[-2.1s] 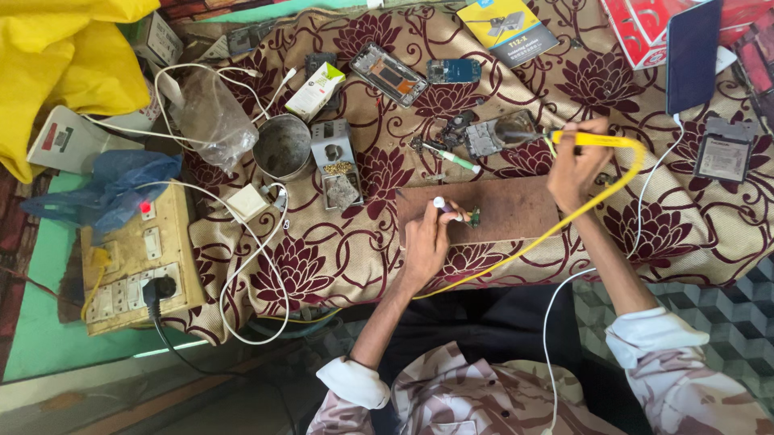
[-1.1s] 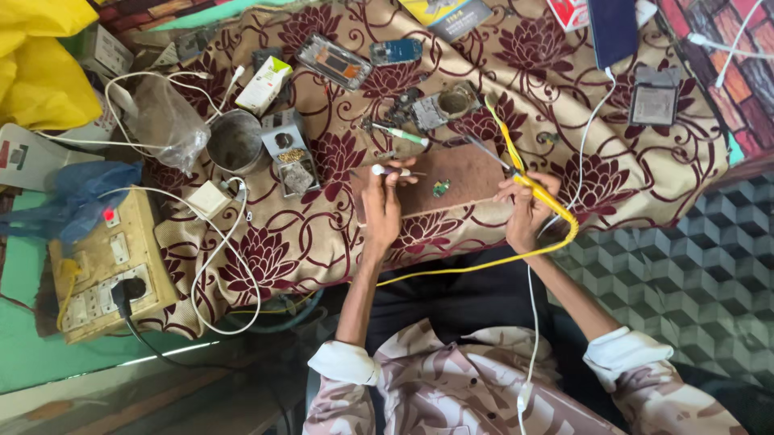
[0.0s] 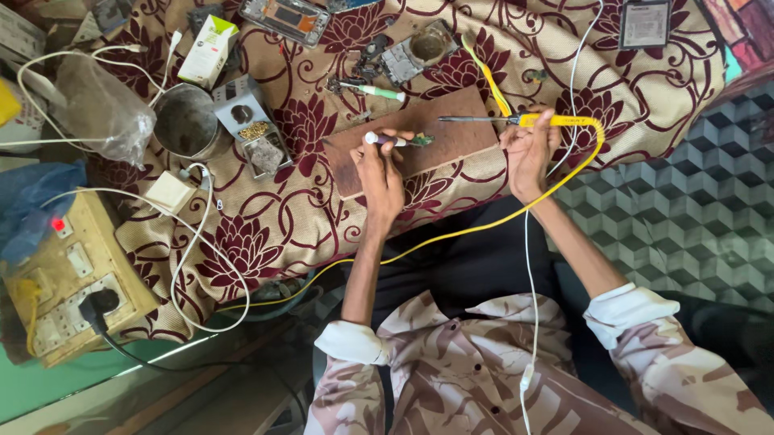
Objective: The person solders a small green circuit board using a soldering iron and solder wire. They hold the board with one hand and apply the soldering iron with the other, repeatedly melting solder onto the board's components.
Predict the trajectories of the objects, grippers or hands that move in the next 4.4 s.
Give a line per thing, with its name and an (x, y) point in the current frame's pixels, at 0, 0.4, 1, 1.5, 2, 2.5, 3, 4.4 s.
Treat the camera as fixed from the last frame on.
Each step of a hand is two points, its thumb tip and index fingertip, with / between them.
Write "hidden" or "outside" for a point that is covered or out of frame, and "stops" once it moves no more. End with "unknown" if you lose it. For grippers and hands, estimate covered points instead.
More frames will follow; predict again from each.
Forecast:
yellow soldering iron: (527, 120) (521, 117) (521, 127) (516, 127) (512, 135) (511, 132) (504, 140) (508, 150)
small white-capped screwdriver: (386, 140) (387, 141) (382, 150) (377, 151) (394, 158) (374, 155) (381, 162) (385, 178)
small green circuit board: (422, 140) (422, 139) (417, 147) (417, 147) (420, 154) (414, 148) (413, 152) (412, 156)
left hand: (384, 141)/(392, 132) (385, 143)/(394, 137) (379, 155)/(387, 149) (375, 158)/(382, 145) (390, 160)/(400, 153) (373, 155)/(378, 149) (378, 172)/(386, 163) (382, 182)/(391, 179)
right hand: (553, 116)/(533, 111) (544, 103)/(528, 106) (542, 114)/(525, 116) (540, 114)/(523, 116) (535, 121)/(517, 122) (534, 119)/(518, 122) (520, 129)/(508, 128) (521, 145)/(515, 140)

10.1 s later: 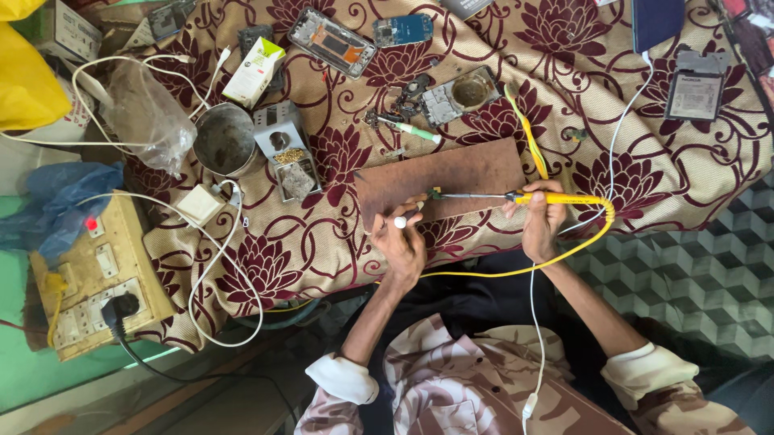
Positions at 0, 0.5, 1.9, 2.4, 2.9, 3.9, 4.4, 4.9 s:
yellow soldering iron: (524, 197) (522, 197) (529, 202) (530, 201) (518, 200) (481, 191) (484, 185) (477, 182)
left hand: (403, 217)/(413, 211) (405, 217)/(412, 210) (407, 219)/(414, 209) (410, 219)/(417, 208) (407, 216)/(415, 205) (405, 216)/(412, 207) (406, 213)/(411, 204) (404, 204)/(410, 195)
right hand: (539, 193)/(529, 191) (534, 190)/(526, 189) (541, 195)/(536, 195) (544, 195)/(540, 197) (517, 194)/(524, 199) (462, 179)/(486, 196) (461, 172)/(489, 190) (456, 169)/(478, 188)

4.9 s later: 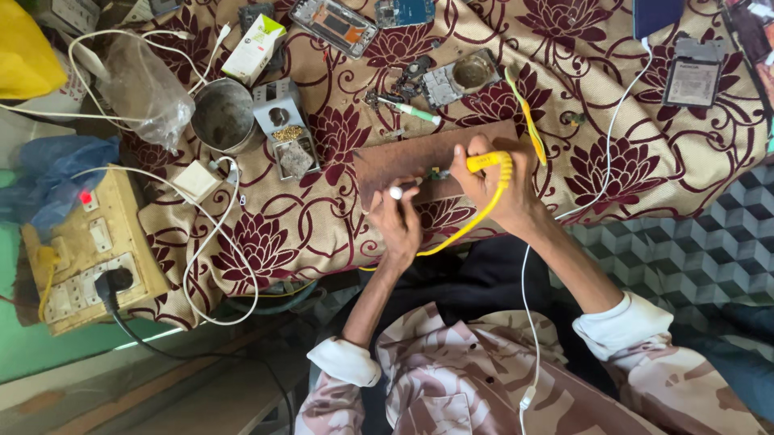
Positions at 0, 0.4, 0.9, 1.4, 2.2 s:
yellow soldering iron: (475, 164) (462, 155) (435, 133) (417, 134) (425, 134)
dark blue smartphone: (657, 13) (657, 13) (657, 13) outside (614, 35)
long white charging cable: (572, 211) (572, 211) (572, 211) (572, 211) (594, 233)
left hand: (402, 189)/(408, 180) (377, 186)/(400, 163) (442, 137)/(444, 105) (415, 121)/(422, 115) (427, 121)/(432, 112)
right hand: (455, 152)/(476, 171) (439, 148)/(461, 159) (432, 143)/(439, 130) (608, 28)/outside (624, 76)/(644, 16)

